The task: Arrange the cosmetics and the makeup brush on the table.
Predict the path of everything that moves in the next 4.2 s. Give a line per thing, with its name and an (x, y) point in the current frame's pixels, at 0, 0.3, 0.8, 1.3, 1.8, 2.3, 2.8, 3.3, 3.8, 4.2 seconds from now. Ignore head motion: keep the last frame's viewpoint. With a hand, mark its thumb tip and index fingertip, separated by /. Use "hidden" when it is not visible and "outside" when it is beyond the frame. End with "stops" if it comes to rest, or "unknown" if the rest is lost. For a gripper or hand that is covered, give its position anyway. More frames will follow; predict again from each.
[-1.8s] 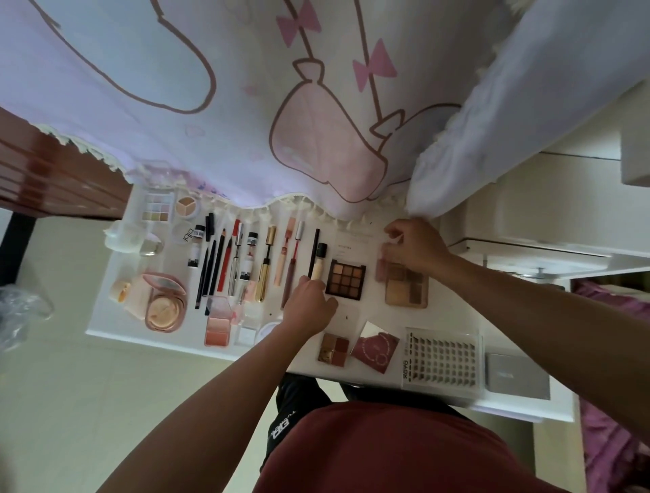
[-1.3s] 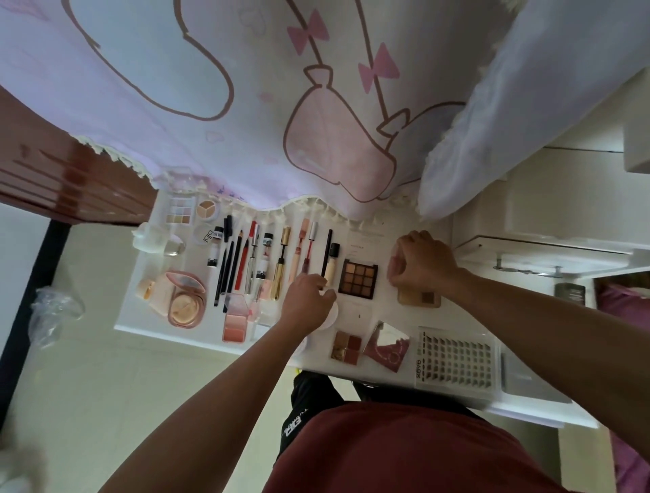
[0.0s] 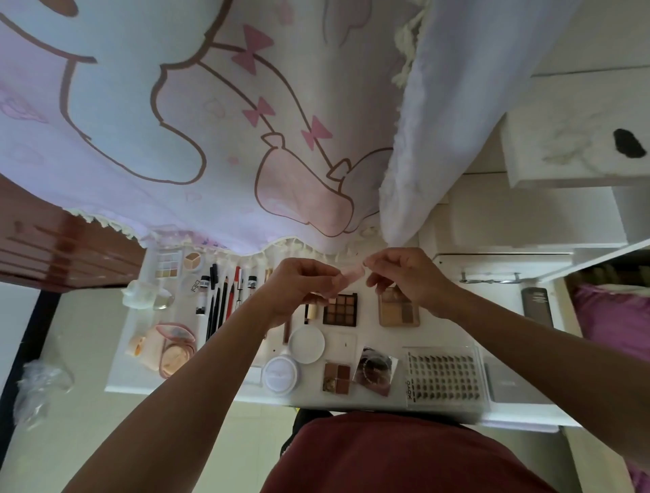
left hand: (337, 286)/(339, 280) (341, 290)/(339, 278) (337, 284)/(338, 268) (333, 276)/(334, 267) stops

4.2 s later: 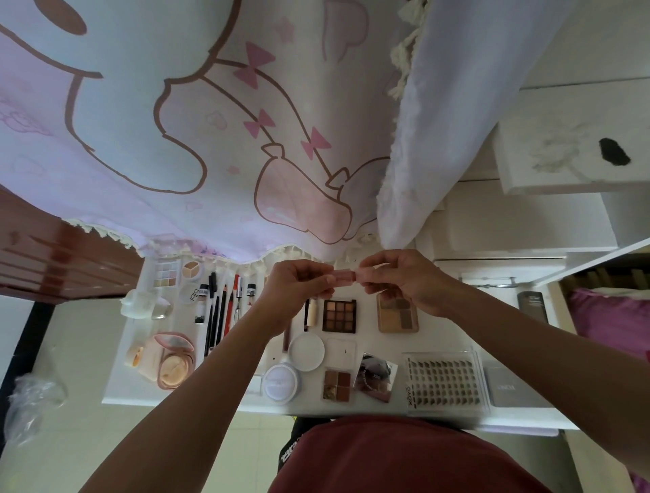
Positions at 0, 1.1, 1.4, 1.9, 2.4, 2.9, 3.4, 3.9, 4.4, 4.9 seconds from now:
pink lip gloss tube: (342, 278) (343, 276) (343, 278) (349, 283) (362, 313) (362, 320) stops
pale pink lip gloss cap: (364, 274) (368, 272) (369, 271) (375, 275) (371, 288) (365, 296) stops
mirrored square powder compact: (376, 377) (376, 377) (376, 377) (376, 377) (376, 377) (376, 377) (376, 377) (370, 375) (362, 374) (337, 383)
left hand: (330, 281)/(330, 272) (338, 275)/(337, 275) (332, 277)/(337, 277) (340, 287)/(340, 285) (363, 323)/(359, 323) (355, 337)/(356, 338) (345, 332)/(347, 331) (310, 338)/(312, 336) (289, 372)/(288, 363) (322, 382)/(324, 363)
right hand: (360, 275)/(359, 269) (368, 270)/(365, 266) (368, 271)/(364, 266) (374, 271)/(370, 271) (371, 286)/(371, 283) (364, 295)/(363, 289) (364, 292)/(365, 284) (371, 405)/(373, 345) (363, 397)/(383, 386) (347, 408)/(342, 382)

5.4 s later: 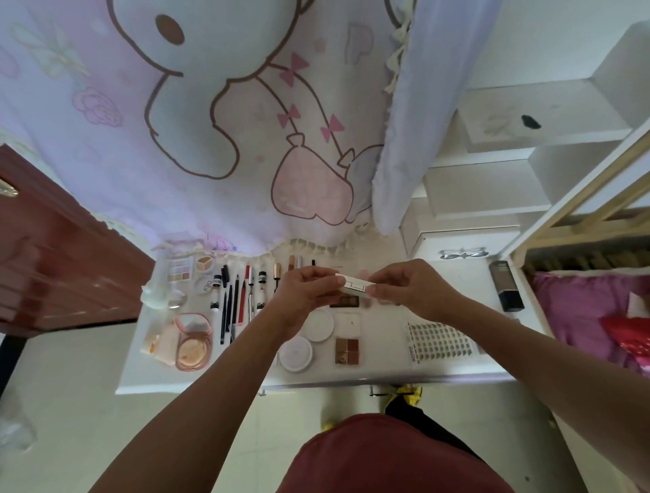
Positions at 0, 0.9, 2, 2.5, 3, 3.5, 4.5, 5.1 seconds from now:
mirrored square powder compact: (355, 286) (353, 278) (346, 278) (351, 290) (341, 291) (347, 288) (354, 288) (348, 284)
left hand: (344, 282)/(341, 278) (338, 267)/(342, 280) (329, 269)/(334, 272) (342, 276)/(341, 281) (338, 275)/(334, 281) (348, 278)/(341, 280) (337, 282)/(336, 271) (337, 275)/(334, 280)
right hand: (368, 288)/(365, 286) (379, 260)/(369, 261) (372, 274)/(364, 269) (362, 277)/(366, 282) (353, 278)/(362, 282) (365, 289)/(377, 287) (362, 291)/(356, 286) (357, 276)/(358, 279)

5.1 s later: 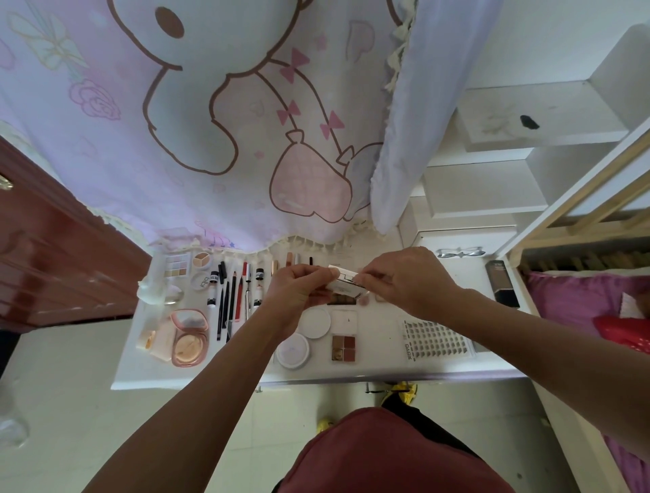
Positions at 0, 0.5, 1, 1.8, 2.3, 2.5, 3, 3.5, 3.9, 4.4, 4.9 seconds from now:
mirrored square powder compact: (346, 282) (347, 291) (349, 295) (354, 279) (374, 300) (380, 316) (378, 331) stops
beige four-pan contour palette: (389, 276) (389, 276) (389, 276) (389, 276) (389, 276) (389, 276) (389, 276) (389, 276) (389, 276) (391, 277) (389, 248)
left hand: (335, 273)/(332, 277) (342, 272)/(334, 282) (351, 278)/(339, 290) (338, 278)/(338, 268) (357, 319)/(363, 296) (361, 341)/(362, 320) (363, 358)/(360, 356) (368, 351)/(362, 356) (360, 332)/(353, 326) (343, 308)/(338, 302) (364, 247)/(363, 249)
right hand: (355, 274)/(356, 277) (355, 275)/(362, 280) (359, 277)/(366, 278) (362, 277)/(359, 277) (390, 284)/(386, 293) (395, 289)/(391, 299) (390, 305)/(387, 310) (385, 302)/(382, 305) (388, 286)/(390, 288) (397, 299)/(391, 265) (389, 275)/(387, 223)

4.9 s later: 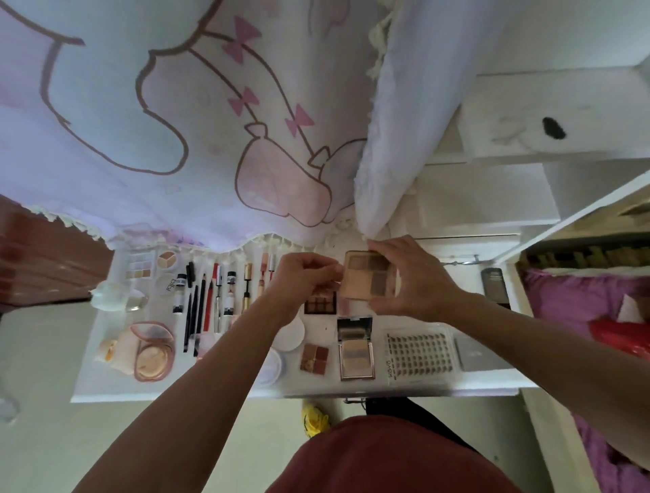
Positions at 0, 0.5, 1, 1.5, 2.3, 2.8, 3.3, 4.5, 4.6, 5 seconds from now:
beige four-pan contour palette: (367, 275) (325, 296) (310, 304) (326, 297) (324, 301) (313, 317) (317, 327) (357, 304) (365, 301) (374, 267)
left hand: (339, 269)/(338, 269) (307, 287)/(310, 286) (312, 332)/(299, 289) (285, 309)/(284, 281) (311, 333)/(297, 276) (284, 314)/(291, 299) (304, 314)/(298, 307) (328, 343)/(330, 304) (337, 338)/(337, 305) (363, 287)/(363, 278)
right hand: (366, 306)/(368, 238) (348, 285)/(342, 284) (333, 292)/(324, 288) (336, 310)/(329, 301) (337, 306)/(339, 282) (329, 306)/(326, 311) (324, 324)/(350, 325) (404, 273)/(391, 274) (410, 270)/(398, 271) (399, 239)/(391, 238)

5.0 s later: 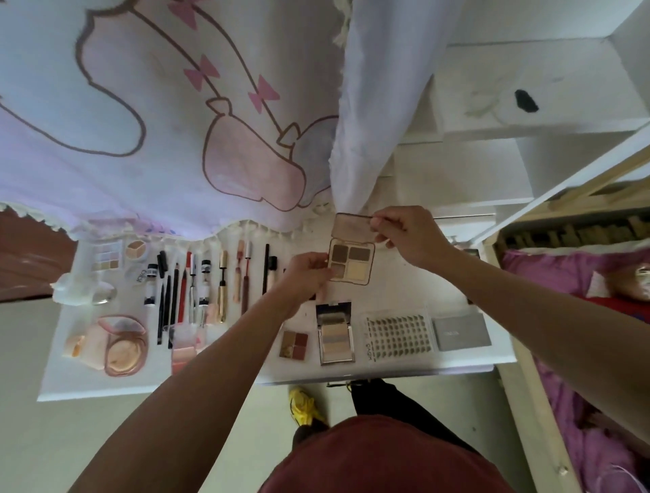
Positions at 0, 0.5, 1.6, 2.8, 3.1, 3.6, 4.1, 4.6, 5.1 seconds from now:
beige four-pan contour palette: (351, 251) (353, 274) stops
clear false eyelash box: (397, 336) (397, 336) (397, 336) (400, 303) (428, 293) (442, 292) (444, 295) (411, 282) (413, 276)
left hand: (340, 271)/(341, 262) (322, 275)/(326, 272) (307, 300)/(313, 298) (364, 320)/(350, 302) (408, 297)/(379, 266) (422, 293)/(398, 258) (416, 295)/(403, 280) (408, 300)/(394, 282) (379, 282)/(362, 257)
right hand: (375, 222)/(367, 221) (363, 241)/(359, 248) (396, 364)/(395, 297) (412, 339)/(399, 278) (442, 314)/(408, 270) (467, 316)/(411, 281) (477, 312)/(427, 291) (462, 254)/(438, 272) (447, 287)/(436, 284)

